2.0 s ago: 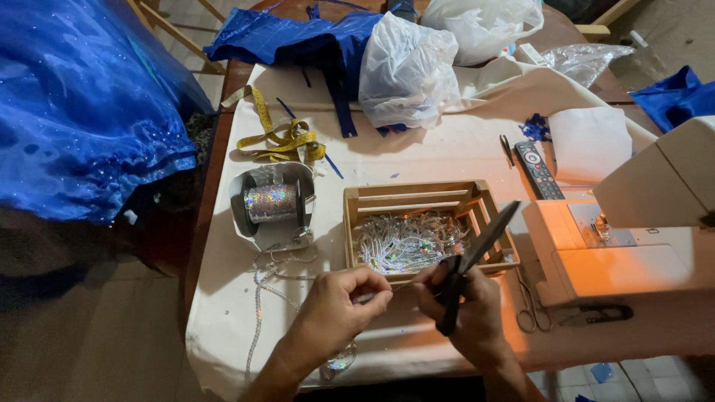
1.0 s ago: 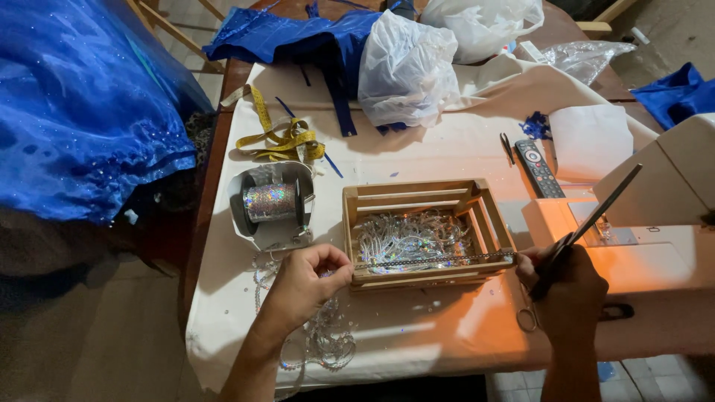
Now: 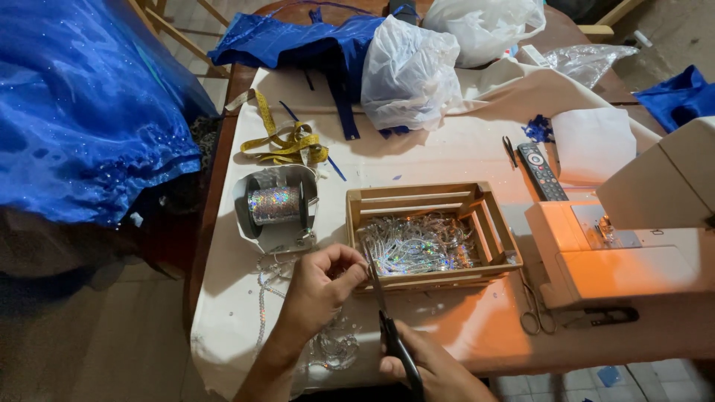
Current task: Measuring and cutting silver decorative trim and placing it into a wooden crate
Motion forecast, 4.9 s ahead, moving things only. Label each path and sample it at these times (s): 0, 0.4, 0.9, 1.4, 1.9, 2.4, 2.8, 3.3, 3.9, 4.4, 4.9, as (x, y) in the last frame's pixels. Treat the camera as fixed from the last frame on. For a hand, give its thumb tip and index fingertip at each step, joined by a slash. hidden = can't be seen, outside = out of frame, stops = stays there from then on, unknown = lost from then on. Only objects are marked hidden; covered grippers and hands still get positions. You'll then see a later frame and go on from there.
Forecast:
large black-handled scissors: (387, 322) (383, 305) (441, 261) (539, 250) (582, 243) (557, 272) (410, 347) (398, 322) (450, 274) (465, 271) (583, 242)
silver sequin trim strand: (369, 271) (370, 275) (387, 287) (400, 278) (394, 270) (361, 274) (369, 267) (369, 274) (382, 285) (397, 288) (400, 268)
left hand: (365, 270)/(366, 269) (365, 269)/(365, 272) (383, 289)/(384, 294) (368, 288)/(368, 290) (355, 275)/(354, 280) (357, 272)/(356, 276) (366, 267)/(366, 267) (366, 277)/(369, 274) (376, 287)/(381, 286) (384, 295)/(385, 300) (355, 274)/(356, 276)
right hand: (383, 364)/(373, 341) (379, 345)/(378, 341) (392, 296)/(408, 288) (481, 270)/(498, 265) (526, 261)/(540, 260) (503, 302)/(518, 296) (411, 397)/(410, 378) (378, 364)/(405, 346) (398, 307)/(412, 299) (421, 290)/(439, 292) (527, 262)/(545, 262)

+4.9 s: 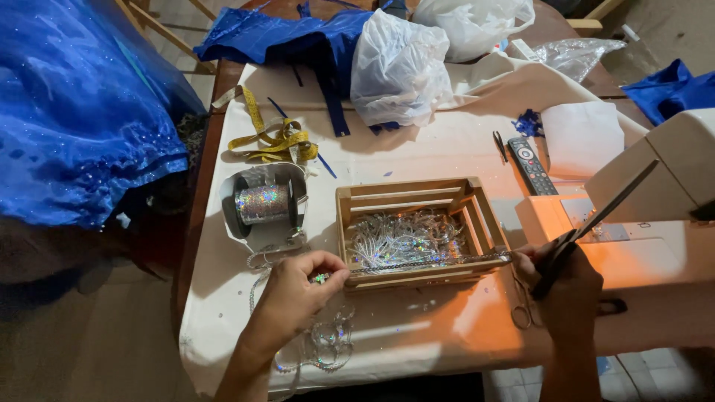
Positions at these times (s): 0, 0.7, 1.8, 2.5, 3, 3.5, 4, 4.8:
large black-handled scissors: (573, 238) (556, 258) (391, 303) (451, 282) (575, 237) (571, 235) (408, 359) (409, 291)
silver sequin trim strand: (391, 267) (349, 271) (356, 280) (389, 299) (389, 267) (384, 265) (359, 264) (361, 272)
left hand: (345, 274)/(347, 276) (345, 270)/(346, 276) (361, 279)/(362, 277) (377, 304)/(378, 309) (349, 273)/(349, 275) (342, 271)/(341, 275) (357, 264)/(355, 265) (362, 274)/(363, 275)
right hand: (518, 258)/(536, 258) (507, 286)/(520, 279) (379, 349)/(388, 343) (405, 302)/(418, 306) (516, 258)/(539, 256) (516, 253)/(531, 255) (411, 361)/(415, 388) (382, 339)/(395, 324)

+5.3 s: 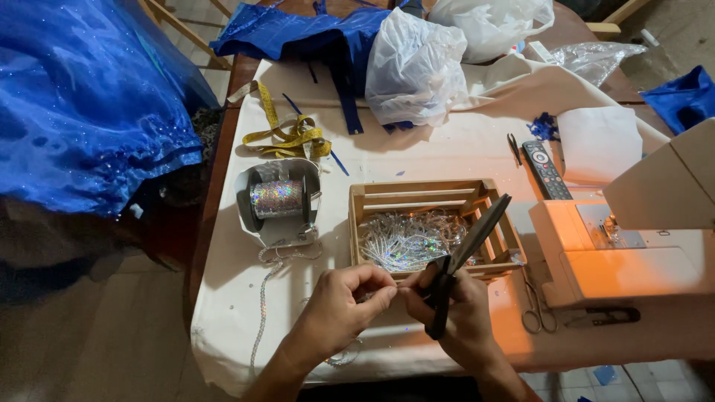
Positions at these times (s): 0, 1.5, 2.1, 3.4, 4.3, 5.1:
large black-handled scissors: (451, 268) (583, 245) (409, 337) (421, 292) (461, 279) (461, 297)
silver sequin trim strand: (398, 287) (394, 264) (382, 252) (386, 266) (406, 293) (410, 291)
left hand: (393, 290)/(394, 296) (358, 268)/(356, 274) (382, 252)/(380, 256) (390, 268)/(389, 270) (402, 297)/(402, 302) (405, 295)/(406, 297)
right hand: (403, 293)/(411, 293) (526, 260)/(538, 260) (412, 391)/(407, 369) (397, 342)/(404, 327) (412, 299)/(423, 297) (415, 298)/(424, 304)

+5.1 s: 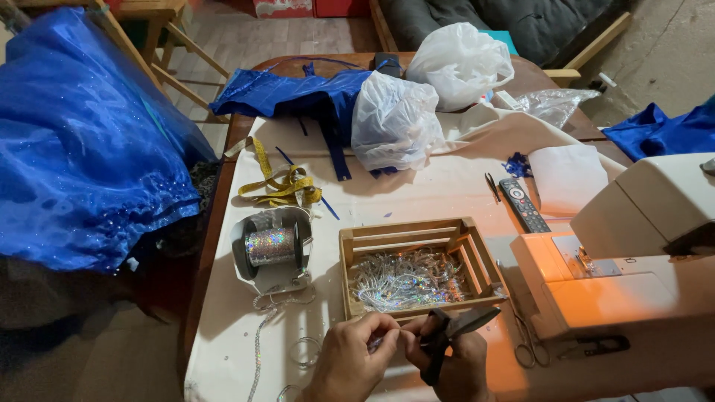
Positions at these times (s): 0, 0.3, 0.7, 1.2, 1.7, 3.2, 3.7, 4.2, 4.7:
large black-handled scissors: (449, 333) (518, 295) (562, 274) (554, 273) (506, 307) (441, 303) (448, 308) (557, 277) (552, 278)
silver sequin trim strand: (400, 331) (404, 313) (393, 301) (390, 303) (363, 303) (381, 321) (390, 324) (398, 306) (387, 308)
left hand: (395, 334)/(396, 336) (370, 326)/(370, 332) (347, 309)/(346, 313) (345, 311)/(346, 316) (362, 304)/(361, 309) (378, 326)/(378, 329) (377, 333)/(377, 339) (350, 315)/(351, 314) (348, 315)/(347, 317)
right hand: (405, 337)/(415, 343) (480, 307)/(486, 308) (516, 294)/(521, 292) (511, 295)/(519, 291) (490, 348)/(482, 323) (397, 335)/(412, 328) (410, 325)/(428, 327) (511, 295)/(523, 292) (510, 293)/(522, 293)

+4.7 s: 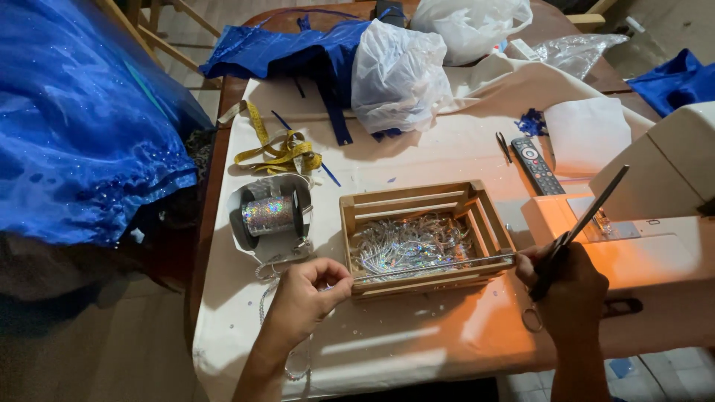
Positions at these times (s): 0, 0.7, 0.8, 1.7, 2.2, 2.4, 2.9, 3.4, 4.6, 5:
large black-handled scissors: (566, 241) (392, 342) (385, 328) (437, 268) (451, 270) (535, 252) (573, 244) (573, 243) (570, 246) (471, 313)
silver sequin trim strand: (391, 275) (361, 274) (362, 277) (382, 296) (392, 295) (404, 284) (395, 275) (392, 274) (391, 273) (363, 272)
left hand: (351, 282)/(351, 284) (359, 278)/(359, 278) (360, 281)/(362, 279) (380, 297)/(379, 300) (379, 303)/(378, 310) (366, 294)/(364, 297) (354, 282)/(352, 285) (353, 282)/(350, 286) (351, 280)/(349, 284) (362, 272)/(359, 275)
right hand: (520, 258)/(533, 258) (400, 392)/(393, 376) (388, 384)/(380, 363) (389, 307)/(407, 301) (406, 299)/(428, 295) (481, 275)/(502, 267) (520, 263)/(538, 260) (520, 261)/(539, 258) (521, 261)/(532, 261) (487, 365)/(464, 330)

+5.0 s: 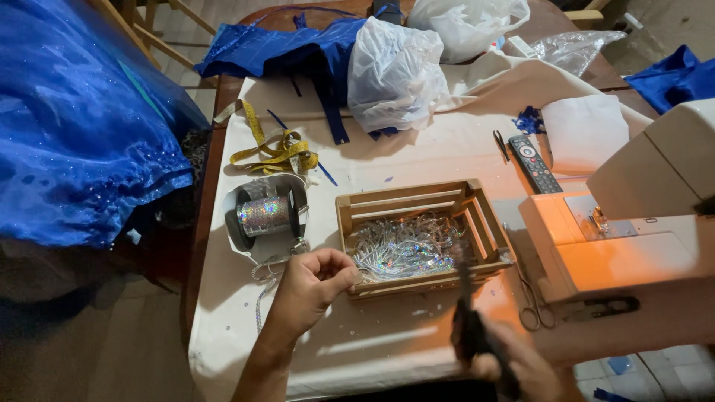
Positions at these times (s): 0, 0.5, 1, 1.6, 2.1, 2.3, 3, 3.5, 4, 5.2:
large black-handled scissors: (468, 315) (398, 349) (381, 317) (435, 267) (511, 256) (573, 244) (568, 248) (401, 361) (382, 329) (428, 277)
silver sequin trim strand: (360, 274) (357, 269) (361, 276) (382, 296) (399, 285) (392, 276) (390, 275) (360, 277) (359, 283) (379, 300)
left hand: (359, 273)/(356, 277) (354, 271)/(352, 273) (359, 280)/(360, 279) (378, 297)/(378, 302) (363, 295)/(363, 298) (352, 285)/(353, 287) (348, 283)/(347, 285) (356, 279)/(354, 277) (357, 285)/(358, 282) (374, 303)/(376, 311)
right hand: (484, 367)/(461, 332) (415, 398)/(397, 378) (385, 362)/(375, 348) (390, 304)/(396, 297) (461, 277)/(475, 272) (519, 261)/(532, 259) (513, 263)/(529, 264) (409, 379)/(410, 391) (376, 383)/(388, 361) (384, 306)/(393, 302)

